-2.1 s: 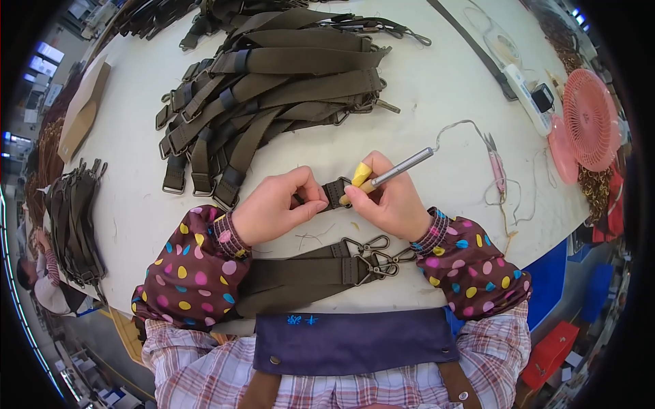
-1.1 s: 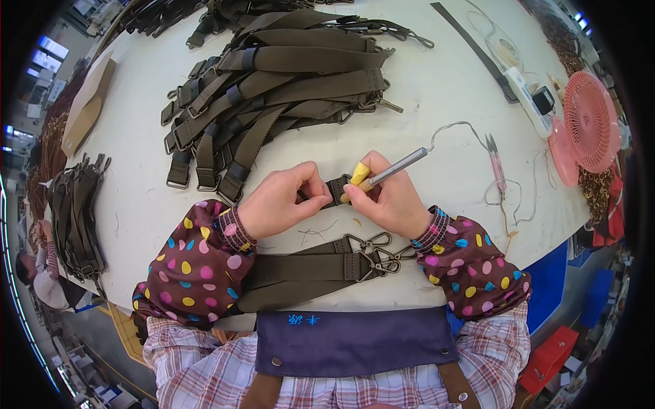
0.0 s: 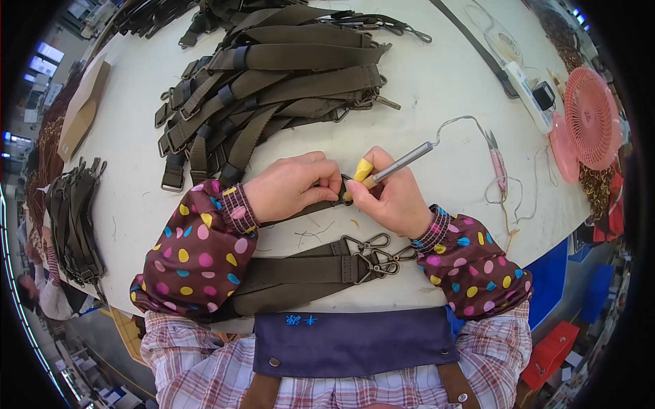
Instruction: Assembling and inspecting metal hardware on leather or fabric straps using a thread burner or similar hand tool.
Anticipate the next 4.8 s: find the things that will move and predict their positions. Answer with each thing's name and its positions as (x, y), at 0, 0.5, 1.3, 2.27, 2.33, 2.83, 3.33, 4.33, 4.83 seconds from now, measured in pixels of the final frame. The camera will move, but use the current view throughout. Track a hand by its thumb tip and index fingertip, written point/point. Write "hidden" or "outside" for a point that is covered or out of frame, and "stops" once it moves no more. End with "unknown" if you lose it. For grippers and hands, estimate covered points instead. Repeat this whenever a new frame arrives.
pen-shaped thread burner: (389, 170) (388, 169) (385, 161) (412, 162) (408, 161) (391, 165) (388, 163) (424, 167) (425, 165)
olive strap with metal clasp: (312, 207) (311, 208) (312, 204) (322, 206) (321, 205) (312, 207) (310, 206) (294, 239) (294, 239)
left hand: (329, 197)/(330, 189) (329, 196)/(330, 188) (326, 176)/(317, 173) (343, 190)/(329, 178) (342, 188)/(326, 180) (332, 173)/(320, 174) (331, 172)/(320, 173) (313, 116)/(310, 75) (242, 129)/(249, 99)
right hand: (348, 186)/(363, 176) (349, 185)/(364, 177) (342, 172)/(356, 163) (367, 162)/(381, 159) (364, 164)/(378, 159) (348, 175)/(363, 167) (347, 174)/(363, 167) (399, 144)/(393, 140) (403, 147)/(400, 140)

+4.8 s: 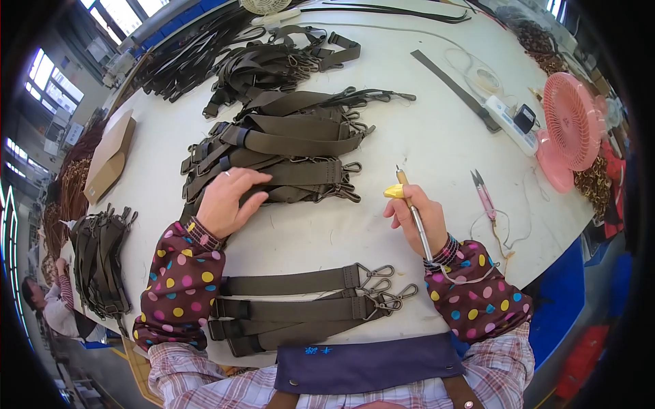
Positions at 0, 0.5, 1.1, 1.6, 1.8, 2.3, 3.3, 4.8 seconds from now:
pen-shaped thread burner: (414, 213) (421, 209) (397, 218) (407, 215) (385, 229) (375, 229) (385, 219) (384, 220)
olive strap with metal clasp: hidden hidden hidden (300, 209) (312, 249) (321, 245) (317, 244) (310, 254)
left hand: (262, 195)/(266, 170) (268, 198)/(266, 189) (309, 212)/(310, 175) (311, 217)/(308, 188) (322, 255)/(325, 239) (326, 249)/(330, 232) (329, 241)/(326, 238) (335, 245)/(335, 239)
right hand: (394, 200)/(392, 195) (398, 198)/(400, 188) (375, 211)/(376, 198) (384, 209)/(384, 196) (363, 230)/(364, 212) (356, 235)/(359, 216) (349, 235)/(363, 226) (346, 236)/(359, 228)

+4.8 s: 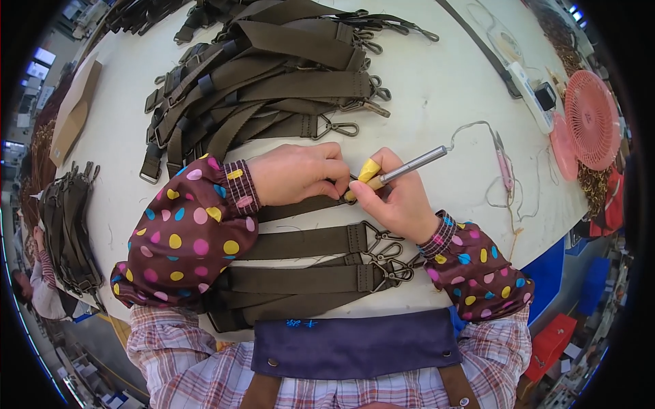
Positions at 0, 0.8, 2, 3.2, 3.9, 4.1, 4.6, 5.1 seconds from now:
pen-shaped thread burner: (399, 172) (394, 173) (399, 158) (391, 157) (390, 157) (400, 162) (391, 192) (388, 156)
olive strap with metal clasp: (304, 206) (302, 205) (306, 201) (306, 202) (304, 203) (305, 199) (301, 193) (305, 194)
left hand: (334, 196)/(335, 188) (336, 191)/(333, 183) (323, 177)/(322, 164) (325, 178)/(316, 166) (322, 176)/(311, 165) (313, 185)/(300, 166) (283, 214)/(285, 206) (316, 201)/(311, 191)
right hand: (351, 186)/(368, 177) (349, 188)/(366, 178) (353, 168)/(368, 160) (346, 170)/(363, 158) (346, 170)/(362, 159) (352, 168)/(366, 157) (367, 188)/(368, 172) (347, 173)/(355, 169)

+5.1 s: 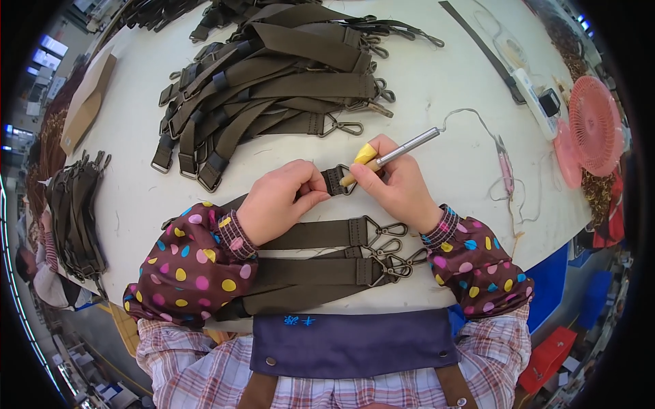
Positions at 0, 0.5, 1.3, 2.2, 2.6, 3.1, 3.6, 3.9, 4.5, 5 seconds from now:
pen-shaped thread burner: (392, 154) (390, 161) (388, 161) (392, 160) (395, 157) (393, 159) (390, 158) (399, 157) (395, 156) (405, 163)
left hand: (322, 197)/(317, 186) (321, 199)/(317, 191) (319, 204)/(318, 197) (330, 186)/(330, 179) (328, 176)/(325, 172) unknown
right hand: (352, 169)/(360, 166) (349, 176)/(364, 168) (346, 177)/(362, 169) (352, 174)/(366, 168) (353, 170)/(366, 163) (350, 168)/(364, 160) (348, 169)/(363, 162) (355, 165)/(368, 161) (353, 165)/(368, 160) (363, 163)/(373, 156)

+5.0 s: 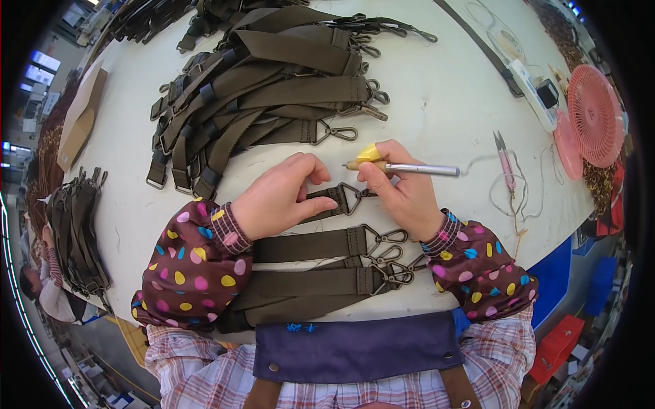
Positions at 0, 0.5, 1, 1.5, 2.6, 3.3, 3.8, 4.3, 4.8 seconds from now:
pen-shaped thread burner: (402, 168) (392, 195) (415, 259) (399, 102) (392, 184) (416, 198) (407, 172) stops
olive strap with metal clasp: (314, 204) (300, 204) (292, 266) (300, 272) stops
olive strap with metal clasp: (308, 90) (308, 90) (308, 90) (303, 94) (305, 203) (327, 194) (322, 195) (320, 194) (335, 196)
left hand: (331, 203)/(320, 188) (294, 204)/(275, 185) (241, 271)/(234, 250) (271, 109)/(275, 80) (278, 212)/(284, 194) (334, 206)/(328, 196) (335, 199)/(326, 194) (336, 199)/(325, 193) (322, 217)/(320, 200)
right hand: (359, 170)/(369, 162) (373, 198)/(370, 177) (393, 258)/(391, 242) (372, 101)/(383, 81) (370, 184)/(374, 166) (379, 186)/(377, 163) (360, 184)/(376, 180) stops

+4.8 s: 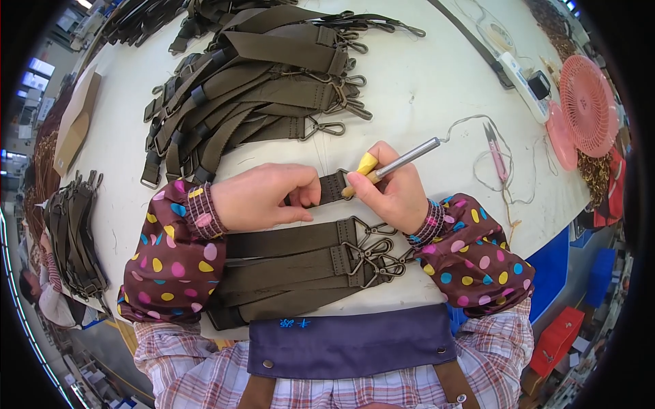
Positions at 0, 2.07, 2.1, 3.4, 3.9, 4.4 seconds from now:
olive strap with metal clasp: (323, 190) (322, 189) (328, 188) (303, 201) (304, 199) (304, 195)
left hand: (312, 212)/(310, 195) (315, 227)/(317, 216) (315, 219)/(318, 207) (326, 189)/(324, 182) (327, 185)/(323, 175) (323, 169)/(317, 165)
right hand: (349, 178)/(364, 172) (349, 177)/(364, 170) (349, 176)/(363, 170) (344, 180)/(360, 173) (345, 176)/(361, 170) (346, 163)/(363, 156)

